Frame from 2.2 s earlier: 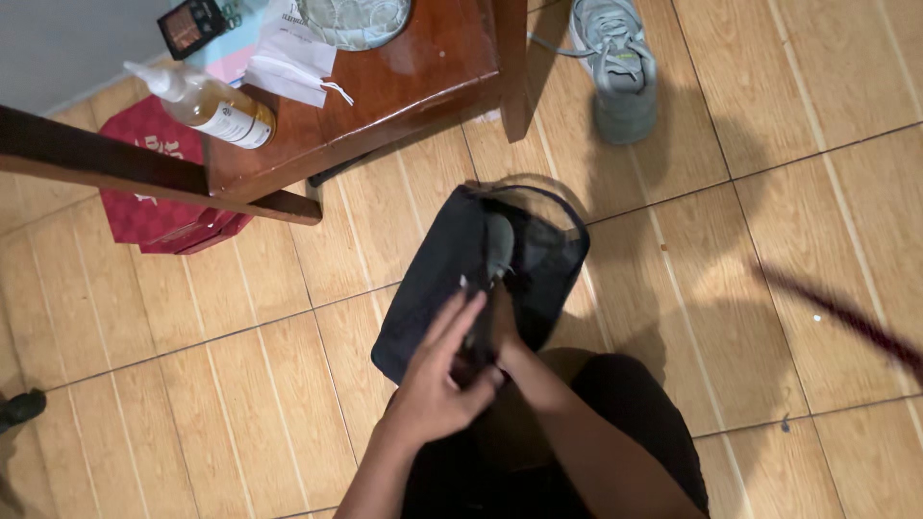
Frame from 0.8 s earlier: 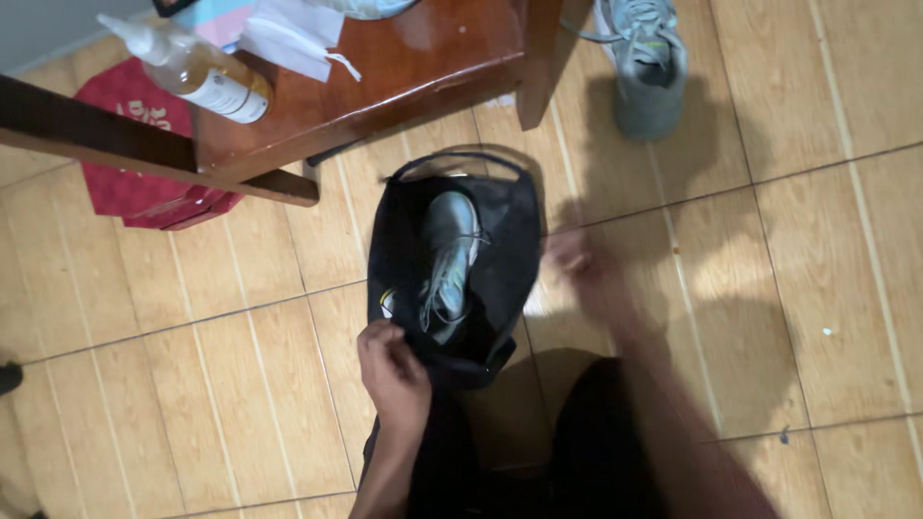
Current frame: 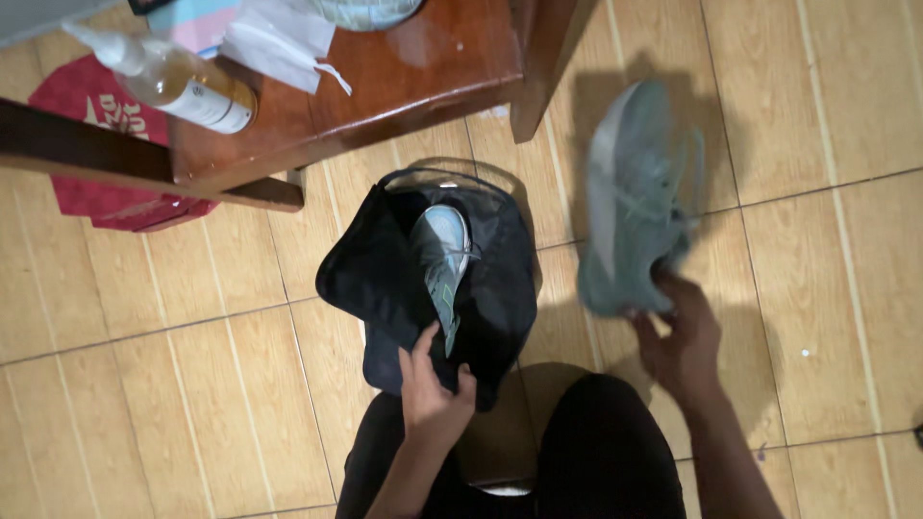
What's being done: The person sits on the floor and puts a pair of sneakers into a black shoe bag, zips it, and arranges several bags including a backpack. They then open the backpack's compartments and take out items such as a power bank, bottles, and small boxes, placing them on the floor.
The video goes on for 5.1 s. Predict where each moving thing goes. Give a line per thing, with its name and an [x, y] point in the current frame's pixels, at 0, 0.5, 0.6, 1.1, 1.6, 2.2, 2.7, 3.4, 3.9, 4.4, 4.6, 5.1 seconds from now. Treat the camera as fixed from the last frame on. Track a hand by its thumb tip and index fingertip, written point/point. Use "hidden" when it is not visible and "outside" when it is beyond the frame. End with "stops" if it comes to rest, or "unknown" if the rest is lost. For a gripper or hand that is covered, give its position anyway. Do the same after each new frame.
black FIT HUB shoe bag: [433, 291] [436, 313] [441, 317] [432, 293] [405, 286] [440, 336] [433, 313] [416, 313] [418, 313] [407, 300] [418, 290] [438, 274]
gray-green sneaker: [635, 199] [500, 353] [509, 346] [462, 336] [462, 336] [457, 374] [485, 341] [459, 362] [459, 362] [459, 362] [459, 362] hidden
left hand: [463, 370]/[434, 323] [466, 415]/[445, 346] [471, 421]/[461, 353] [449, 423]/[448, 351] [375, 412]/[374, 332] [377, 416]/[402, 345] [388, 409]/[423, 351] [369, 405]/[372, 397] [355, 407]/[361, 397] [355, 387]/[351, 371] [400, 261]/[396, 246] [467, 194]/[469, 170]
right hand: [627, 309]/[654, 277] [491, 390]/[511, 359] [493, 391]/[505, 369] [522, 311]/[529, 300] [495, 312]/[494, 290] [472, 412]/[460, 369] [423, 359]/[410, 331] [390, 421]/[400, 400] [380, 402]/[389, 391] [486, 279]/[485, 280] [505, 184]/[481, 168] [482, 179]/[481, 175]

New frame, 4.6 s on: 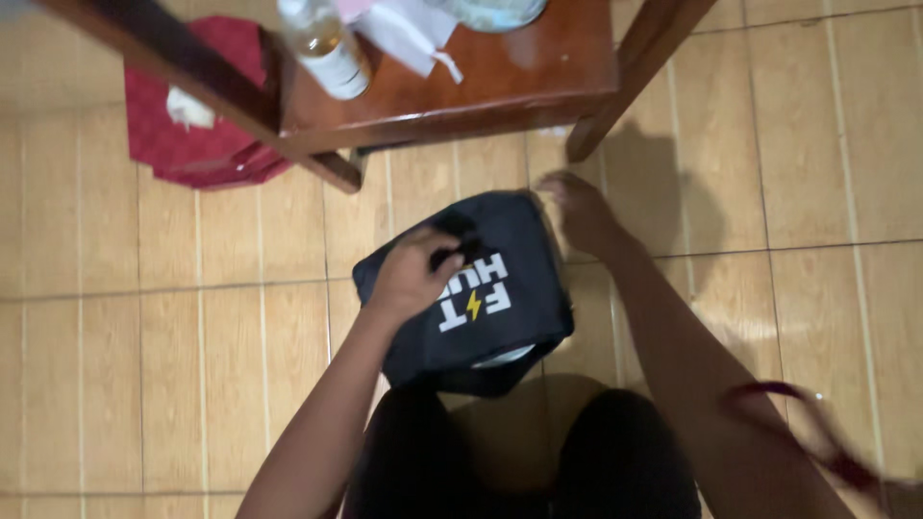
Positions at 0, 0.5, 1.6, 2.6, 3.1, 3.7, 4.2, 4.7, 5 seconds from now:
black FIT HUB shoe bag: [469, 291] [491, 268] [481, 261] [508, 251] [495, 242] [499, 270] outside hidden hidden
left hand: [456, 261]/[452, 247] [518, 207]/[522, 184] [568, 263]/[569, 267] [568, 213]/[583, 212] [487, 209]/[457, 177] [450, 298]/[438, 292] outside/[465, 444] unknown
right hand: [559, 201]/[538, 183] [536, 194]/[536, 190] [599, 276]/[594, 274] [583, 291]/[576, 283] [540, 310]/[553, 285] [545, 289]/[534, 285] outside/[659, 459] outside unknown

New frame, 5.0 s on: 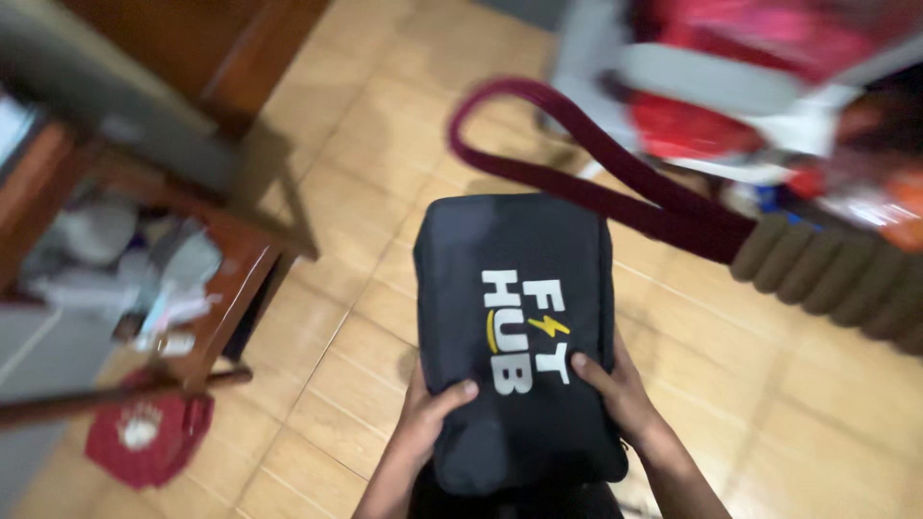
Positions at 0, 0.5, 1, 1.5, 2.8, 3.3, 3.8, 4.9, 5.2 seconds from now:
black FIT HUB shoe bag: [519, 339] outside outside outside outside outside stops
left hand: [470, 382]/[457, 335] outside/[787, 457] outside outside outside outside outside outside outside
right hand: [573, 352]/[583, 305] outside outside outside outside outside outside outside outside

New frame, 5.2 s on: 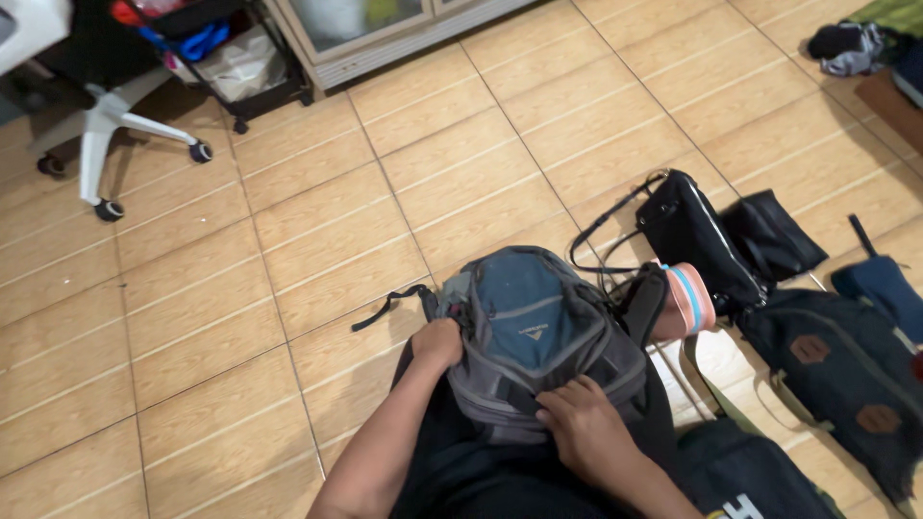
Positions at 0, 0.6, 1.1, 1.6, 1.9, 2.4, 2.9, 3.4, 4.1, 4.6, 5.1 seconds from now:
blue and gray backpack: [541, 343] [521, 328] [508, 339] [525, 331] [522, 329] [531, 349] [532, 360] [548, 359] [635, 312] [645, 302] [591, 364]
pink pouch with blue zipper: [682, 301] [682, 301] [682, 301] [682, 301] [682, 301] [682, 301] [682, 301] [682, 301] [682, 301] [682, 301] [737, 334]
left hand: [453, 339]/[454, 339] [464, 385]/[457, 389] [437, 335]/[449, 335] [530, 350]/[536, 332] [491, 298]/[494, 294] [485, 308]/[488, 303] [463, 271]/[473, 261] [468, 256]/[480, 245] [672, 340]/[689, 287] [709, 416]/[723, 385] [525, 372]/[551, 303]
right hand: [545, 419]/[542, 404] [474, 388]/[479, 379] [553, 341]/[558, 339] [614, 321]/[621, 322] [613, 317]/[616, 320] [599, 311]/[606, 312] [559, 480]/[580, 441] [562, 487]/[586, 465] [862, 341]/[900, 332] [887, 331]/outside [740, 363]/[770, 341]

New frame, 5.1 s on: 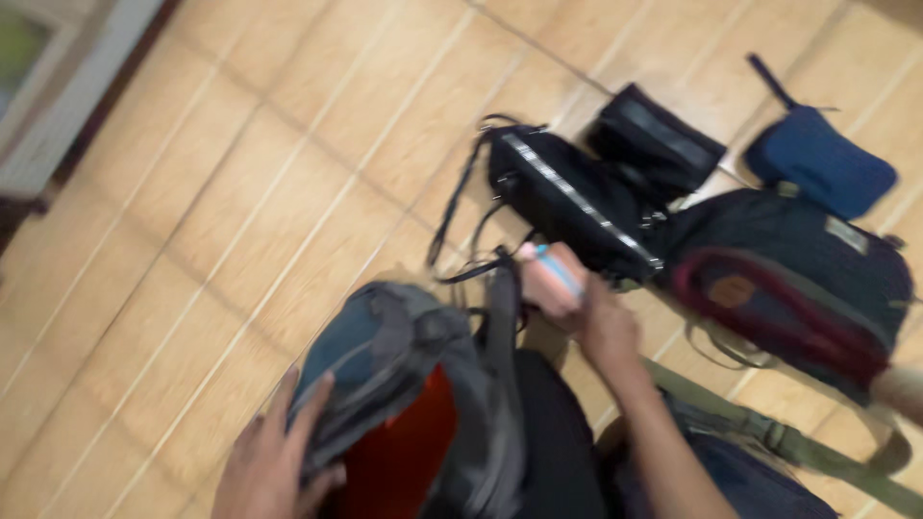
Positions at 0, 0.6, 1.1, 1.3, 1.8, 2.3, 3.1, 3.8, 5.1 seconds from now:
blue and gray backpack: [404, 411] [346, 424] [293, 449] [273, 455] [217, 460] [280, 452] [357, 370] [387, 340] [340, 359]
pink pouch with blue zipper: [555, 281] [449, 325] hidden hidden hidden hidden hidden hidden hidden
black leather pouch: [656, 141] [656, 141] [656, 141] [656, 141] [656, 141] [656, 141] [656, 141] [609, 201] [534, 256]
left hand: [334, 462]/[327, 376] [203, 371]/[205, 353] [217, 430]/[224, 407] [208, 440]/[210, 413] [141, 482]/[147, 451] [143, 436]/[143, 412] [384, 452]/[398, 402] [610, 222]/[645, 175] [385, 383]/[387, 361]
right hand: [570, 309]/[589, 272] [487, 375]/[476, 331] [312, 396]/[315, 387] [318, 412]/[320, 399] [307, 392]/[304, 371] [309, 455]/[302, 424] [605, 175]/[631, 133] [667, 199]/[679, 159] [498, 348]/[467, 296]

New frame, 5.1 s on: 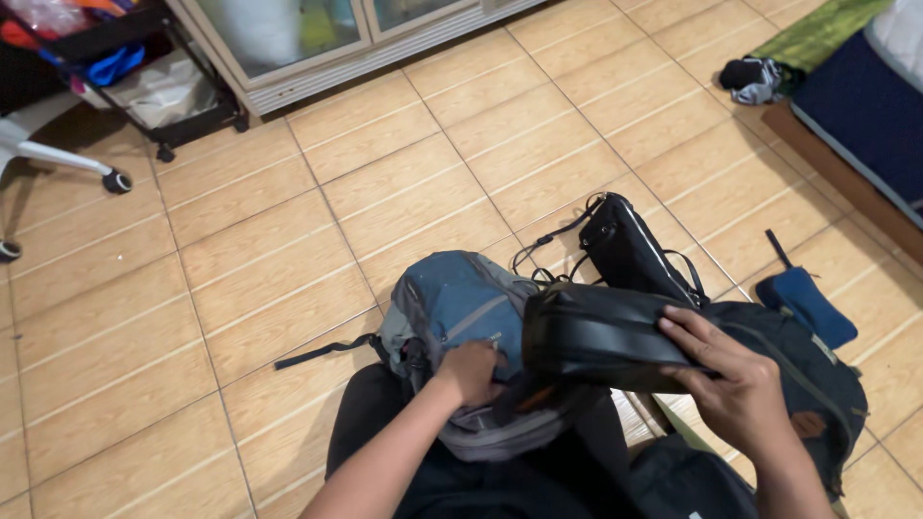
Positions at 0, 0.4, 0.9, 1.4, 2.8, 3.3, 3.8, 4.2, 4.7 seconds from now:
blue and gray backpack: [476, 346] [477, 339] [472, 319] [473, 325] [514, 300] [507, 293] [507, 293] [524, 319] [504, 331]
black leather pouch: [613, 339] [599, 396] [565, 337] [524, 323] hidden hidden hidden hidden hidden
blue pouch with wrist strap: [808, 307] [808, 307] [808, 307] [808, 307] [808, 307] [823, 283] [857, 254] [813, 311] [543, 355]
left hand: [502, 380]/[504, 365] [501, 370]/[502, 349] [444, 220]/[435, 227] [454, 239]/[446, 246] [560, 446]/[560, 374] [488, 423]/[469, 397] [448, 411]/[434, 406] [481, 293]/[476, 286] [472, 245]/[466, 239]
right hand: [667, 368]/[667, 321] [649, 406]/[625, 367] [577, 349]/[576, 311] [513, 330]/[521, 297] [692, 355]/[681, 343] [840, 299]/[878, 319] [875, 274]/[911, 279] [867, 347]/[864, 320] [579, 343]/[573, 323]

